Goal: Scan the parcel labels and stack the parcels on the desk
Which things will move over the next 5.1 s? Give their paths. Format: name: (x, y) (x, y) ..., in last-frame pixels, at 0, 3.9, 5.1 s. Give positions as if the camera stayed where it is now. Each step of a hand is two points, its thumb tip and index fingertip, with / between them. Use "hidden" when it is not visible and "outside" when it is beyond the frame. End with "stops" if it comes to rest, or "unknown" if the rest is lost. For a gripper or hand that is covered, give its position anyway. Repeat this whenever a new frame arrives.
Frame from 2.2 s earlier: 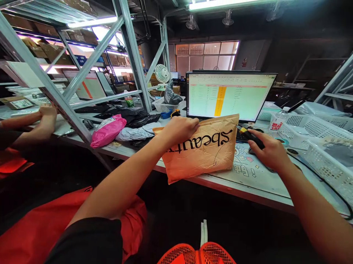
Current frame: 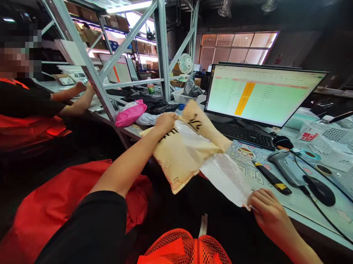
cream Sbeauty paper mailer: (189, 149) (211, 153) (213, 153)
grey barcode scanner: (287, 168) (277, 153) (287, 162)
left hand: (177, 115)/(177, 117) (235, 227)/(239, 227) (195, 169)/(208, 152)
right hand: (252, 198)/(249, 206) (273, 154)/(281, 152) (247, 139)/(247, 138)

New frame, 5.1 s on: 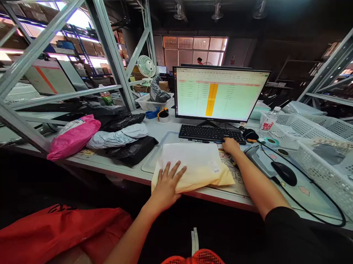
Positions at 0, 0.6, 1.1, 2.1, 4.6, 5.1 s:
cream Sbeauty paper mailer: (192, 167) (289, 175) hidden hidden hidden hidden
pink plastic mailer: (74, 137) (74, 137) (74, 137) (74, 137) (156, 139) (197, 167)
left hand: (175, 192)/(186, 168) (210, 193)/(217, 181) (189, 173)/(190, 166) (167, 162)/(168, 164) (141, 168)/(143, 166) (197, 196)/(199, 190)
right hand: (222, 142)/(222, 140) outside unknown

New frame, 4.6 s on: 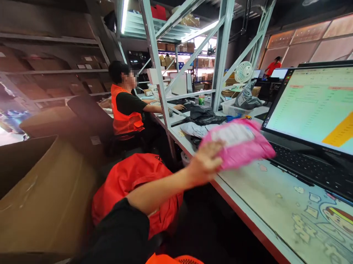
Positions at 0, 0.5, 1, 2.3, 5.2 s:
pink plastic mailer: (238, 144) (288, 207) (287, 207) (282, 202) (270, 195)
left hand: (217, 163)/(219, 162) (267, 238)/(273, 235) (311, 230)/(305, 198) (305, 227)/(291, 188) (258, 187)/(254, 173)

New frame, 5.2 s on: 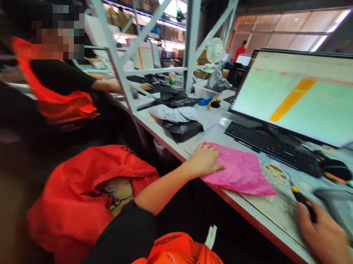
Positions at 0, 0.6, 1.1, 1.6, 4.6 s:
black and yellow utility knife: hidden (307, 181) (302, 196) stops
grey barcode scanner: (336, 205) (336, 205) (336, 205) (336, 205) (344, 202)
pink plastic mailer: (236, 169) (222, 161) (223, 159) (227, 171) hidden
cream and white paper mailer: hidden hidden hidden (228, 169) (219, 167)
left hand: (226, 163)/(222, 152) (216, 156)/(215, 158) (224, 149)/(221, 150) (218, 133)/(217, 131) (219, 146)/(216, 149)

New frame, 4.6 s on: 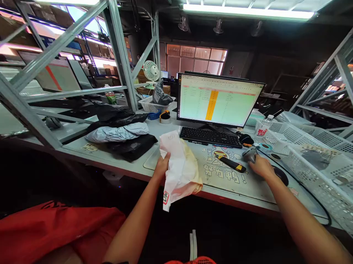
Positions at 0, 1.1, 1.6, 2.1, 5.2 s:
grey barcode scanner: (251, 156) hidden (254, 165) stops
light grey plastic mailer: (117, 133) (117, 133) (125, 129) (174, 151) (179, 144)
cream and white paper mailer: (180, 169) (236, 183) hidden hidden hidden
left hand: (174, 150)/(173, 154) (178, 146)/(181, 154) (132, 128)/(124, 131) (168, 140)/(167, 138) (165, 153)/(167, 150)
right hand: (250, 161)/(254, 159) (238, 181)/(232, 177) unknown

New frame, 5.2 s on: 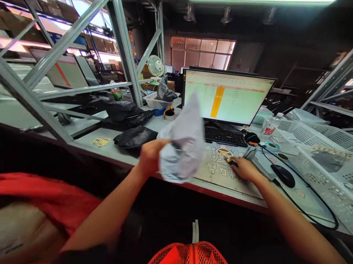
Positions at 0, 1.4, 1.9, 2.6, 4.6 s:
black and yellow utility knife: (233, 163) (251, 174) stops
light grey plastic mailer: (182, 143) (191, 172) (173, 169) (192, 186) hidden
cream and white paper mailer with barcode label: hidden hidden (177, 159) (211, 163) (195, 147)
left hand: (168, 151)/(171, 148) (197, 153)/(196, 151) (161, 123)/(161, 124) (206, 168)/(206, 164) (176, 153)/(180, 147)
right hand: (230, 160)/(232, 156) (209, 162)/(209, 157) (199, 195)/(201, 200) (220, 181)/(219, 171) (271, 173)/(274, 158)

